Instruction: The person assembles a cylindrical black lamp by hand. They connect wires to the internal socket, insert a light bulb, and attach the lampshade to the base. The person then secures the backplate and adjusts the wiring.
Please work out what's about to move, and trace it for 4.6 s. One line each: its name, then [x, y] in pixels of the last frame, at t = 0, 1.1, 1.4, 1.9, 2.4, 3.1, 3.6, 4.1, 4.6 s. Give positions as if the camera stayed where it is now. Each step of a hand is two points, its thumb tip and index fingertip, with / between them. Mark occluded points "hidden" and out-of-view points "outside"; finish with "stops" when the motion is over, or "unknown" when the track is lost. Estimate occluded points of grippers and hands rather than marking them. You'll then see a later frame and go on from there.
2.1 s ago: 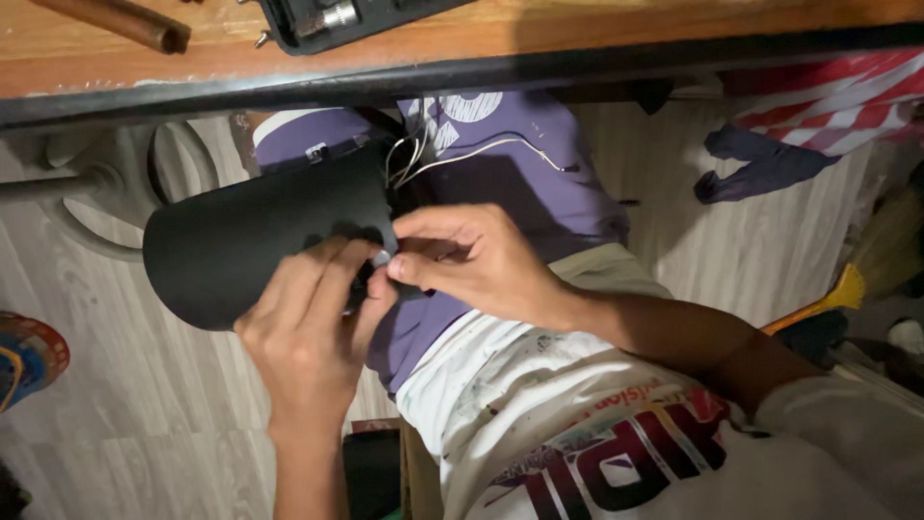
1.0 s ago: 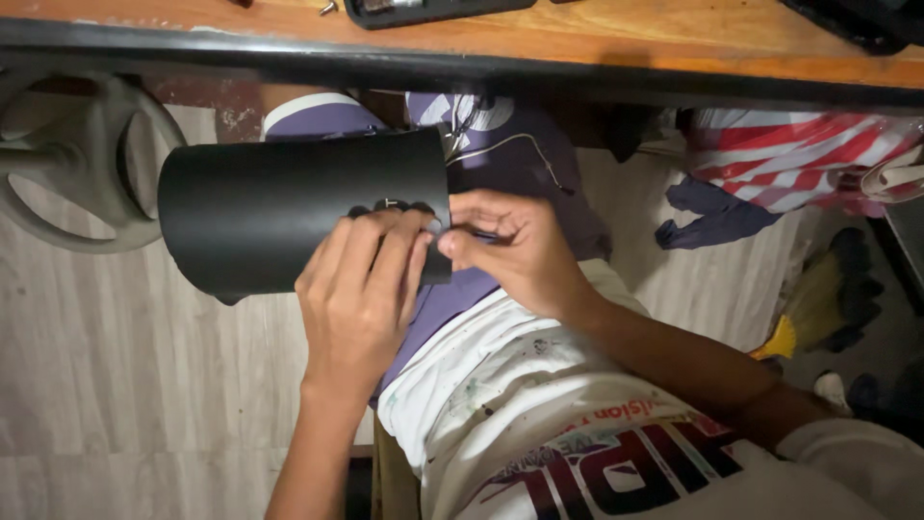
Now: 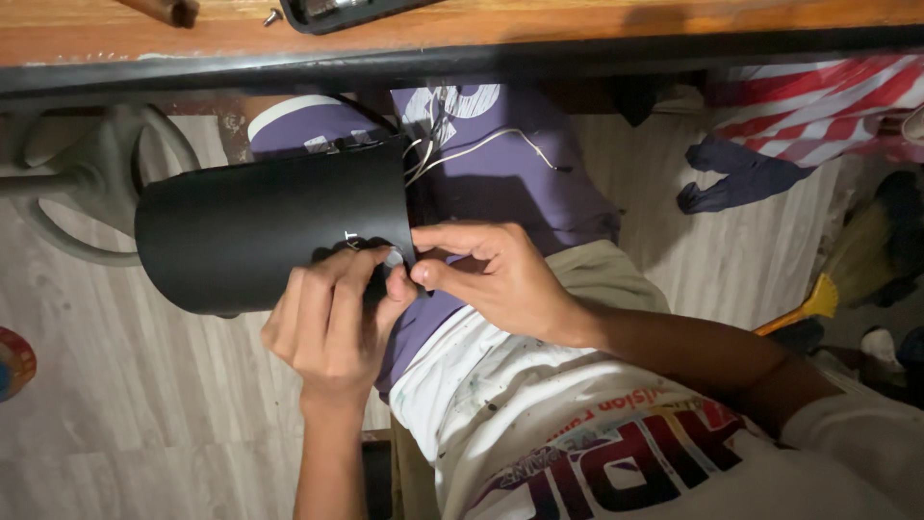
black cylindrical housing with white wires: [277, 225] [278, 234] [279, 235] [289, 236] [308, 223] [319, 224] [330, 225] [334, 220] [324, 234]
small translucent plastic insert: [393, 259] hidden hidden hidden hidden [451, 220] [453, 226] [460, 226] [453, 239]
left hand: [412, 258]/[371, 250] [410, 259]/[389, 249] [404, 266]/[393, 246] [402, 266]/[408, 233] [423, 250]/[401, 214] [206, 238]/[233, 241] [209, 281]/[260, 307] [224, 285]/[272, 314] [193, 256]/[246, 290]
right hand: [419, 270]/[400, 241] [414, 256]/[403, 254] [415, 247]/[405, 238] [429, 233]/[434, 240] [443, 220]/[454, 223] [451, 221]/[456, 219] [454, 229]/[456, 214] [462, 227]/[475, 215] [459, 237]/[476, 236]

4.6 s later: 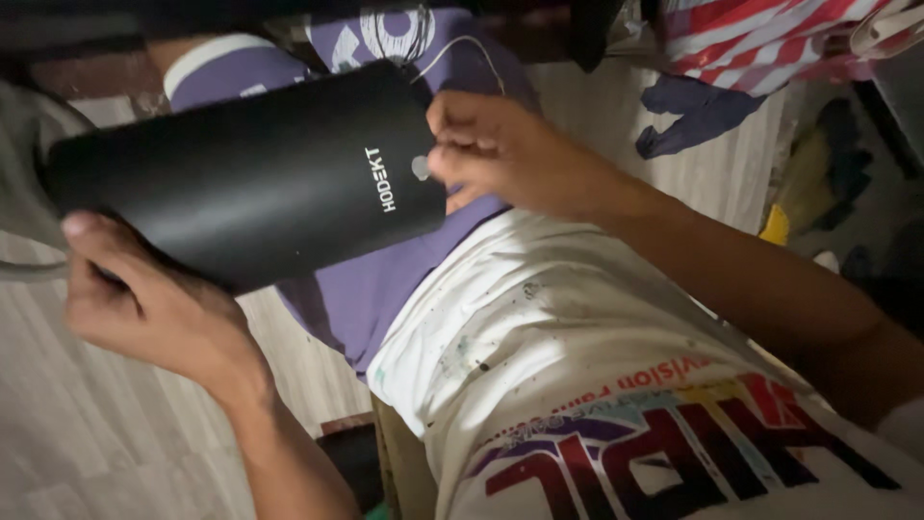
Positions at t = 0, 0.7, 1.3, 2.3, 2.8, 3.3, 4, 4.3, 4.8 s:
black cylindrical housing with white wires: [253, 176] [241, 156] [213, 165] [201, 155] [187, 159] [185, 165] [186, 177] stops
small translucent plastic insert: [420, 168] [418, 130] [400, 146] [351, 193] [338, 215] [358, 226] [353, 210] [361, 205] [362, 196]
left hand: [72, 222]/[165, 262] [74, 243]/[174, 269] [402, 177]/[366, 104] [349, 195]/[329, 184] [348, 226]/[313, 197] [359, 230]/[322, 210] [321, 218]/[299, 191] [329, 212]/[308, 183] [330, 203]/[313, 173]
right hand: [427, 164]/[448, 161] [430, 134]/[423, 138] [420, 166]/[416, 156] [394, 186]/[365, 162] [369, 216]/[362, 191] [369, 222]/[362, 205] [373, 184]/[355, 190] [374, 185]/[357, 191] [387, 181]/[358, 174]

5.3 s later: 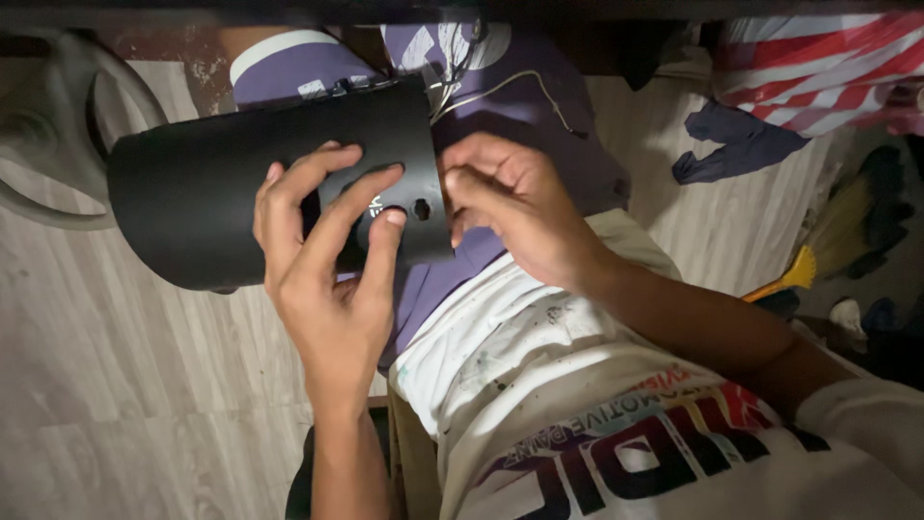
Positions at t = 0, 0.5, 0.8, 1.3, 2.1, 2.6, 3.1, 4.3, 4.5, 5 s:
black cylindrical housing with white wires: [280, 185] [268, 195] [265, 203] [266, 198] [265, 199] [263, 197] [271, 200] [283, 181] [288, 179] [415, 245]
small translucent plastic insert: [435, 206] [454, 194] [434, 226] [424, 231] [413, 233] [394, 239] [385, 253] hidden hidden [422, 330]
left hand: [401, 210]/[393, 180] [394, 205]/[392, 179] [442, 227]/[423, 222] [431, 233]/[409, 227] [417, 235]/[400, 225] [395, 250]/[378, 228] [386, 273]/[378, 242] [395, 242]/[373, 239] [387, 241]/[363, 245] [447, 333]/[398, 301]
right hand: [453, 182]/[438, 180] [467, 204]/[463, 178] [445, 230]/[447, 209] [448, 227]/[450, 206] [448, 229]/[456, 175] [429, 247]/[431, 147] [414, 271]/[394, 218] [412, 280]/[388, 218] [401, 276]/[379, 216] [488, 366]/[445, 285]

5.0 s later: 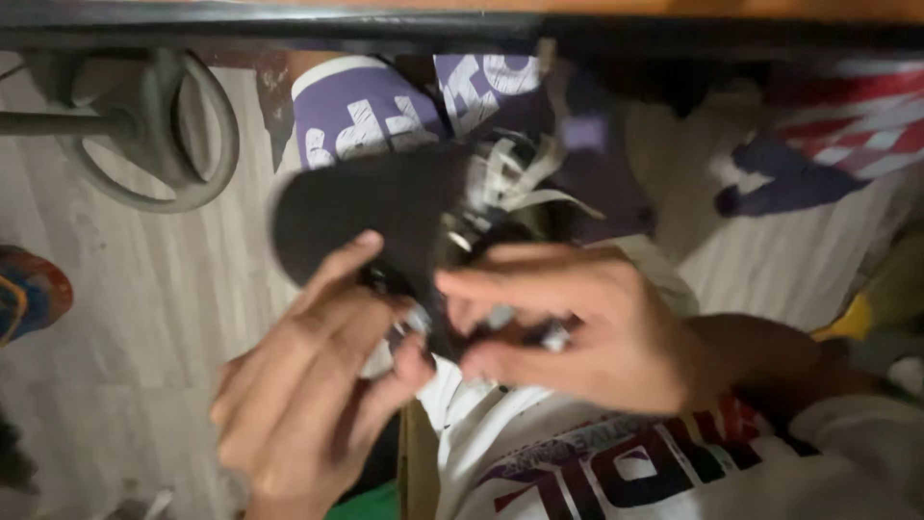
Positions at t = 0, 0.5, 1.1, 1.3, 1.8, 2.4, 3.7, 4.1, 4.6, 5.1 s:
black cylindrical housing with white wires: [419, 246] [462, 240] [450, 250] [441, 252] [450, 251] [455, 242] [482, 240] stops
small translucent plastic insert: [416, 318] [434, 287] [425, 298] [425, 297] [432, 309] [442, 301] [470, 301] stops
left hand: [437, 323]/[398, 290] [444, 285]/[413, 273] [428, 294]/[400, 285] [428, 294]/[400, 284] [432, 302]/[414, 295] [442, 303]/[424, 293] [473, 309]/[444, 288] [470, 301]/[446, 280] [473, 297]/[449, 281] [477, 302]/[458, 285]
right hand: [474, 360]/[442, 284] [485, 333]/[456, 253] [488, 339]/[460, 261] [481, 336]/[454, 260] [489, 344]/[466, 280] [480, 345]/[460, 271] [506, 301]/[499, 281] [505, 296]/[500, 275] [516, 282]/[509, 270] [491, 357]/[499, 279]

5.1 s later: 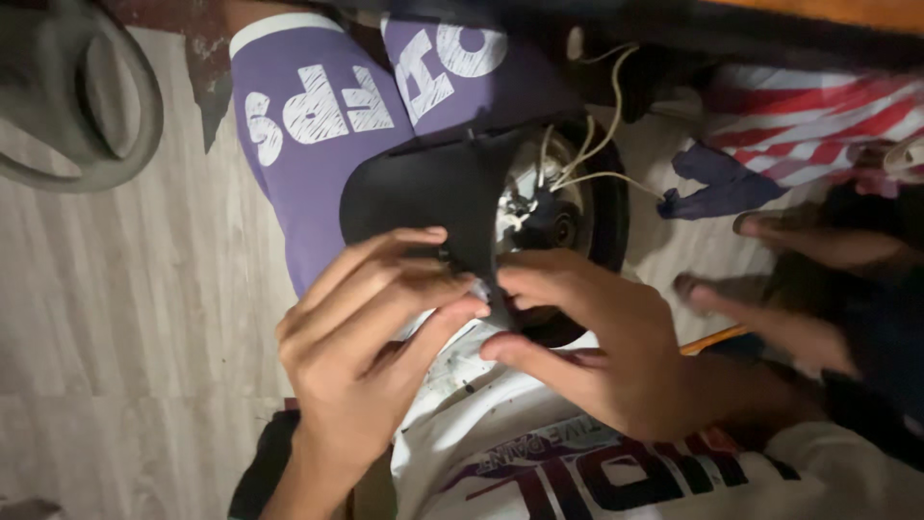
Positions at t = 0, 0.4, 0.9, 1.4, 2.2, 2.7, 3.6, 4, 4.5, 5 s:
black cylindrical housing with white wires: [484, 225] [500, 218] [471, 214] [488, 201] [480, 197] [488, 197] [501, 186] [511, 177] [503, 183] [495, 186]
small translucent plastic insert: [478, 292] [499, 295] [528, 300] [524, 315] [509, 317] [512, 309] [524, 290] [536, 279] [532, 304] [522, 310]
left hand: [482, 301]/[463, 282] [494, 323]/[475, 306] [503, 314]/[510, 307] [500, 323]/[492, 316] [486, 315]/[477, 309] [506, 310]/[485, 307] [505, 293]/[502, 292] [521, 307]/[531, 293] [531, 318]/[512, 273] [512, 319]/[503, 283]
right hand: [489, 360]/[504, 275] [508, 349]/[509, 292] [530, 298]/[502, 277] [539, 323]/[504, 295] [526, 320]/[493, 288] [539, 319]/[509, 290] [545, 302]/[526, 269] [556, 294]/[541, 254] [537, 330]/[538, 282] [515, 325]/[531, 281]

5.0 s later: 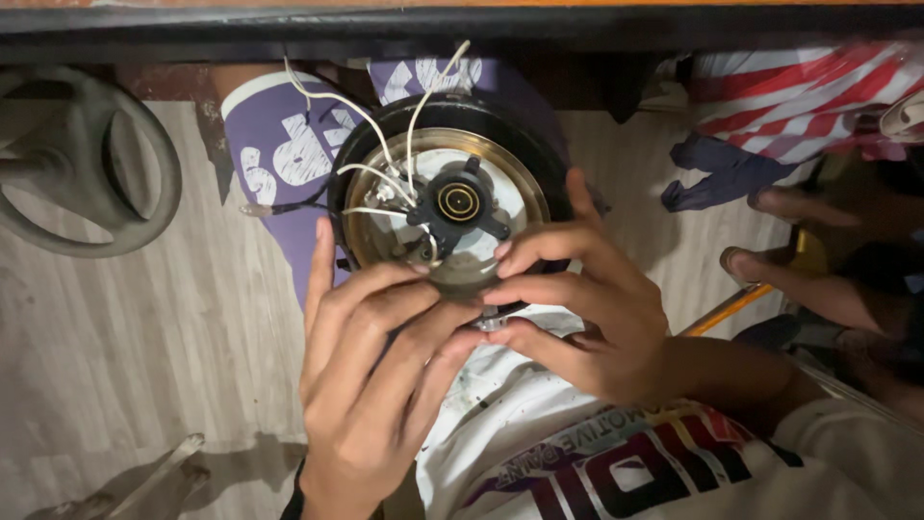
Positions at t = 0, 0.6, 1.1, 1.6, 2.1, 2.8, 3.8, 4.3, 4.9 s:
left hand: [481, 331]/[465, 298] [476, 331]/[457, 306] [480, 334]/[463, 306] [474, 335]/[461, 310] [473, 338]/[462, 310] [476, 325]/[467, 307] [453, 326]/[461, 299] [468, 335]/[457, 315] [469, 336]/[452, 322]
right hand: [492, 335]/[497, 293] [487, 337]/[489, 298] [498, 347]/[516, 309] [495, 346]/[513, 309] [498, 329]/[508, 303] [501, 329]/[513, 304] [488, 346]/[491, 308] [487, 345]/[490, 307] [495, 353]/[483, 311]

